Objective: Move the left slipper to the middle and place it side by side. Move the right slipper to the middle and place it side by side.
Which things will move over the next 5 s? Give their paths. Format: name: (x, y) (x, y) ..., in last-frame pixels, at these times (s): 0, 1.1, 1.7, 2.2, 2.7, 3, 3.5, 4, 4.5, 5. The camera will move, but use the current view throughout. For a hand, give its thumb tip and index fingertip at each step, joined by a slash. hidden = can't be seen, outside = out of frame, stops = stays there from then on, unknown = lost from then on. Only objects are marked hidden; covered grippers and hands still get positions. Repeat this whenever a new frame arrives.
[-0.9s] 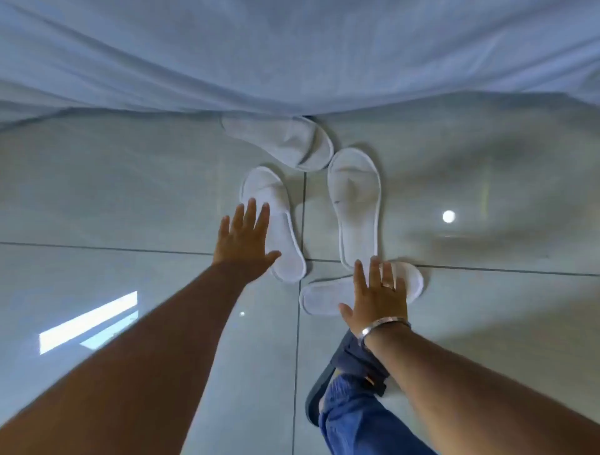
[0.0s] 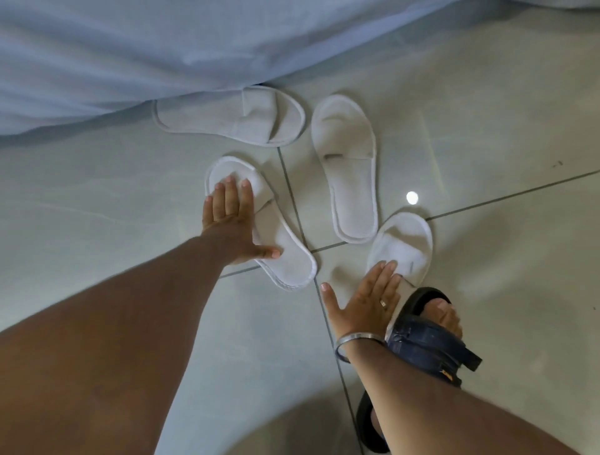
white slipper: (262, 223) (111, 232) (109, 235) (102, 229) (111, 207) (147, 222) (131, 233) (125, 232) (125, 226) (129, 223)
white slipper: (389, 277) (180, 218) (164, 219) (172, 212) (158, 255) (106, 270) (73, 245) (79, 243) (83, 237) (69, 239)
left hand: (280, 259)/(241, 183) (132, 282)/(97, 213) (131, 290)/(101, 231) (172, 308)/(166, 264) (109, 298)/(75, 253) (96, 260)/(50, 217) (90, 297)/(48, 251) (96, 293)/(52, 251) (99, 290)/(56, 246) (228, 177)/(206, 138)
right hand: (321, 289)/(381, 267) (181, 257)/(168, 210) (153, 193)/(117, 181) (117, 162)/(74, 184) (174, 195)/(141, 196) (196, 279)/(169, 255) (147, 293)/(121, 234) (145, 285)/(109, 229) (147, 279)/(110, 223) (360, 212)/(345, 161)

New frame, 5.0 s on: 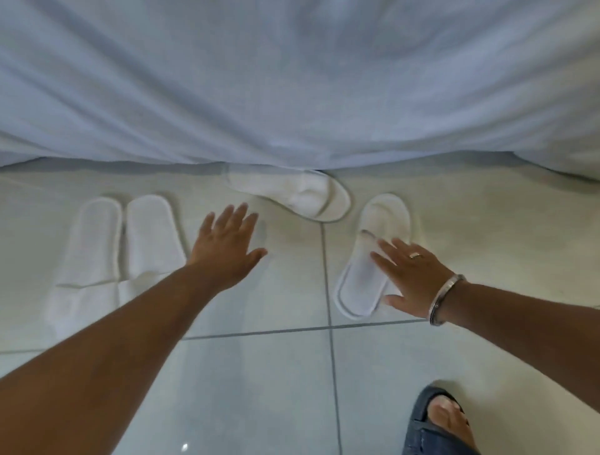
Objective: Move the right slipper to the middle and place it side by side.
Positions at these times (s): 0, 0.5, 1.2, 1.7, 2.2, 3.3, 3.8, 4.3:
white slipper: (289, 190) (310, 183) (413, 222) (397, 222) (468, 252) (493, 237) (497, 248) (500, 240)
white slipper: (373, 255) (391, 254) (442, 250) (446, 258) (441, 284) (454, 243) (461, 255) (454, 246)
left hand: (270, 243)/(258, 205) (349, 210)/(333, 184) (427, 239)/(426, 201) (423, 314)/(431, 284) (441, 282)/(424, 233) (469, 290)/(449, 234) (478, 299)/(457, 244) (443, 288)/(431, 238)
right hand: (382, 300)/(374, 250) (407, 271)/(406, 236) (456, 261)/(459, 230) (416, 208)/(404, 196) (497, 301)/(489, 282) (499, 278)/(493, 267) (503, 298)/(502, 281) (461, 292)/(465, 254)

